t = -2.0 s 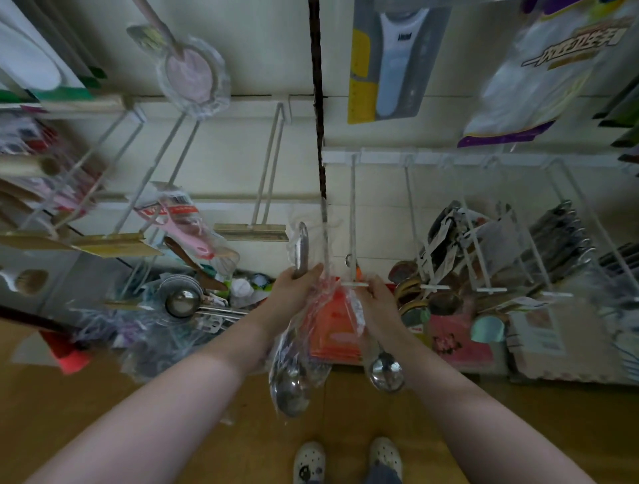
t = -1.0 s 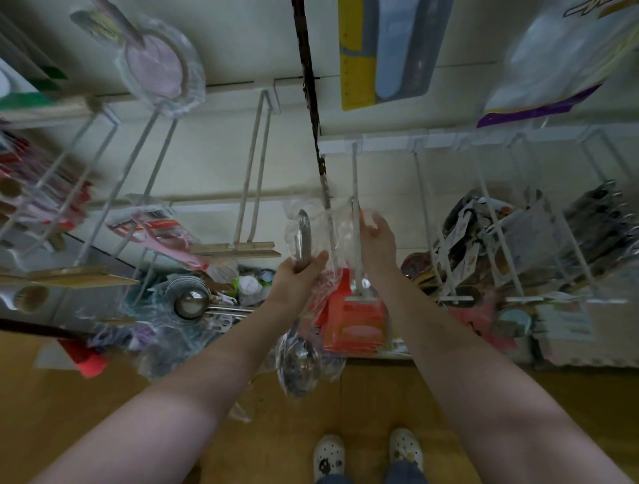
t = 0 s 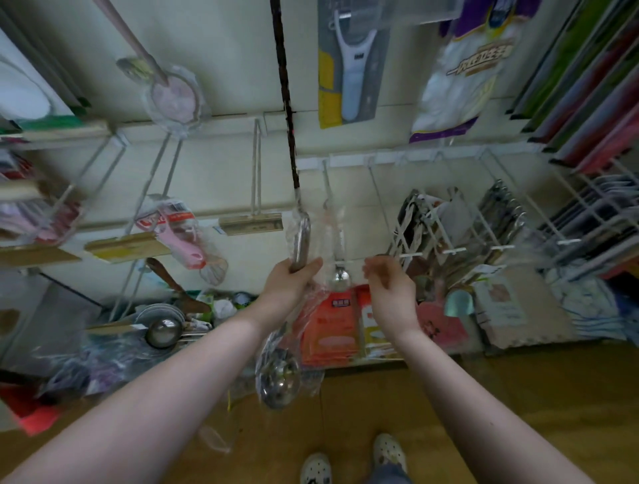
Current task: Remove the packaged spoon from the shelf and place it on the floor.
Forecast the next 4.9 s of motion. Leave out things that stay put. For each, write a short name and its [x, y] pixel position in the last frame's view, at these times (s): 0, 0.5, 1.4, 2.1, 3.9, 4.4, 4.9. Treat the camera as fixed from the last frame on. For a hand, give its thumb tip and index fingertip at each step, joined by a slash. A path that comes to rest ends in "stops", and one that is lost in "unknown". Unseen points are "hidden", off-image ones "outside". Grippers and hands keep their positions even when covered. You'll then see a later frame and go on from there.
all-steel ladle in plastic: [289, 313] [313, 301] [363, 312] [387, 337] [370, 287] [364, 265] [360, 246]
left hand: [320, 256]/[315, 275] [348, 271]/[347, 251] [342, 240]/[360, 275] [324, 267]/[321, 272] [322, 265]/[321, 268] [302, 260]/[303, 262] [297, 272]/[299, 278]
right hand: [370, 264]/[363, 260] [313, 228]/[338, 191] [340, 260]/[353, 236] [373, 281]/[381, 266] [350, 270]/[363, 269] unknown

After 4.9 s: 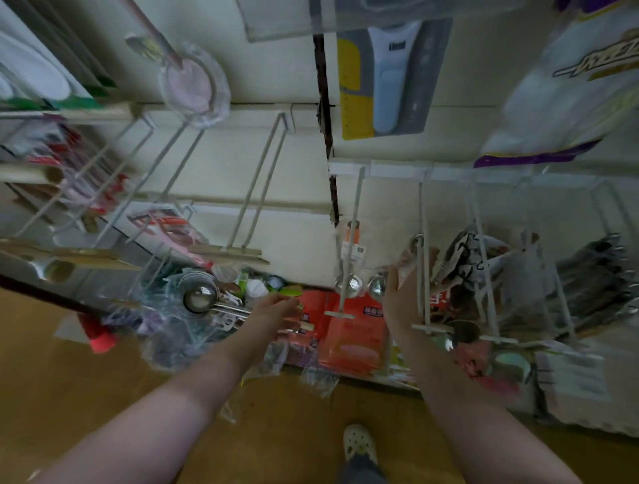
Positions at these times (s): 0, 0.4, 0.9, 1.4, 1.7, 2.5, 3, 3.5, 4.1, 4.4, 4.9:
left hand: [296, 300]/[299, 306] [255, 333]/[261, 335] outside outside outside outside outside outside outside outside outside
right hand: [393, 264]/[424, 259] [351, 320]/[367, 295] [64, 455]/[83, 418] outside outside outside outside outside outside outside outside

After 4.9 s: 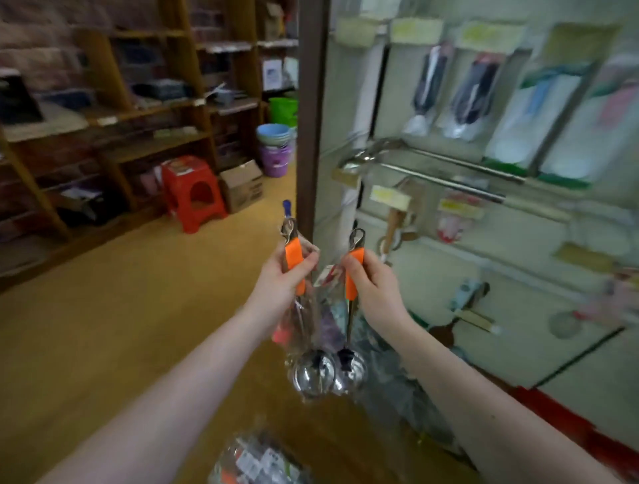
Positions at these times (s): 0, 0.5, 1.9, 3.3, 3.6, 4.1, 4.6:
orange-handled steel ladle: [350, 313] [552, 368] outside outside outside outside outside
orange-handled slotted ladle in plastic: [302, 313] [482, 341] outside outside outside outside outside
left hand: [319, 254]/[317, 255] [561, 301]/[563, 282] outside outside outside outside outside
right hand: [345, 255]/[342, 275] [580, 276]/[564, 300] outside outside outside outside outside

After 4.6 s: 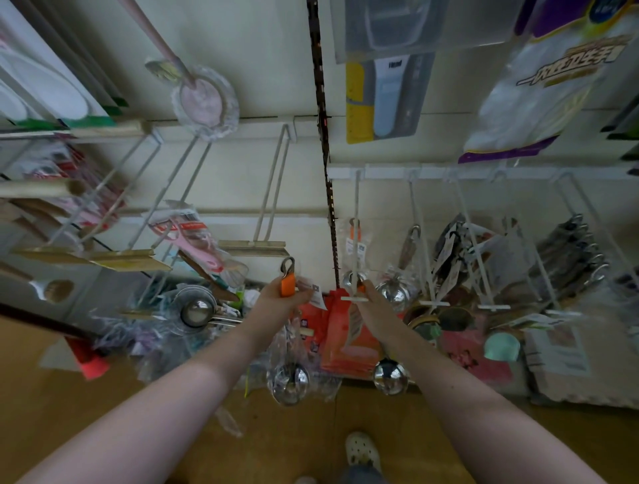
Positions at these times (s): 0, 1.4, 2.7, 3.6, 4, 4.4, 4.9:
orange-handled steel ladle: [374, 334] [352, 265] stops
orange-handled slotted ladle in plastic: [289, 333] [282, 342] [215, 435] [262, 393] [279, 376] [303, 368] [311, 359]
left hand: [312, 291]/[311, 286] [317, 296]/[314, 287] [285, 373]/[273, 318] [300, 347]/[315, 335] [323, 340]/[329, 318] [344, 326]/[345, 308] [349, 312]/[348, 307]
right hand: [349, 285]/[346, 283] [368, 297]/[357, 290] [234, 369]/[237, 370] [298, 341]/[302, 342] [317, 326]/[315, 333] [337, 314]/[336, 317] [346, 305]/[344, 308]

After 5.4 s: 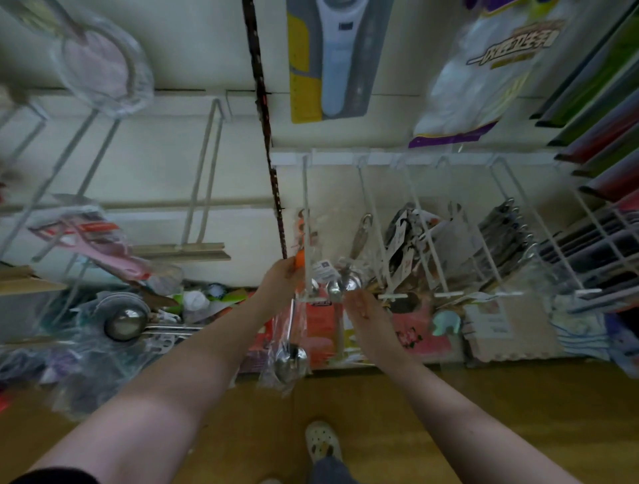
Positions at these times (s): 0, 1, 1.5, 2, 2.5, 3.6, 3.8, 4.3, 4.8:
orange-handled slotted ladle in plastic: [294, 313] [303, 281] [303, 281] hidden hidden hidden hidden hidden hidden
left hand: [302, 271]/[310, 270] [238, 307]/[231, 300] outside unknown
right hand: [346, 294]/[344, 305] [253, 312]/[247, 320] outside/[5, 475] outside outside outside outside outside outside

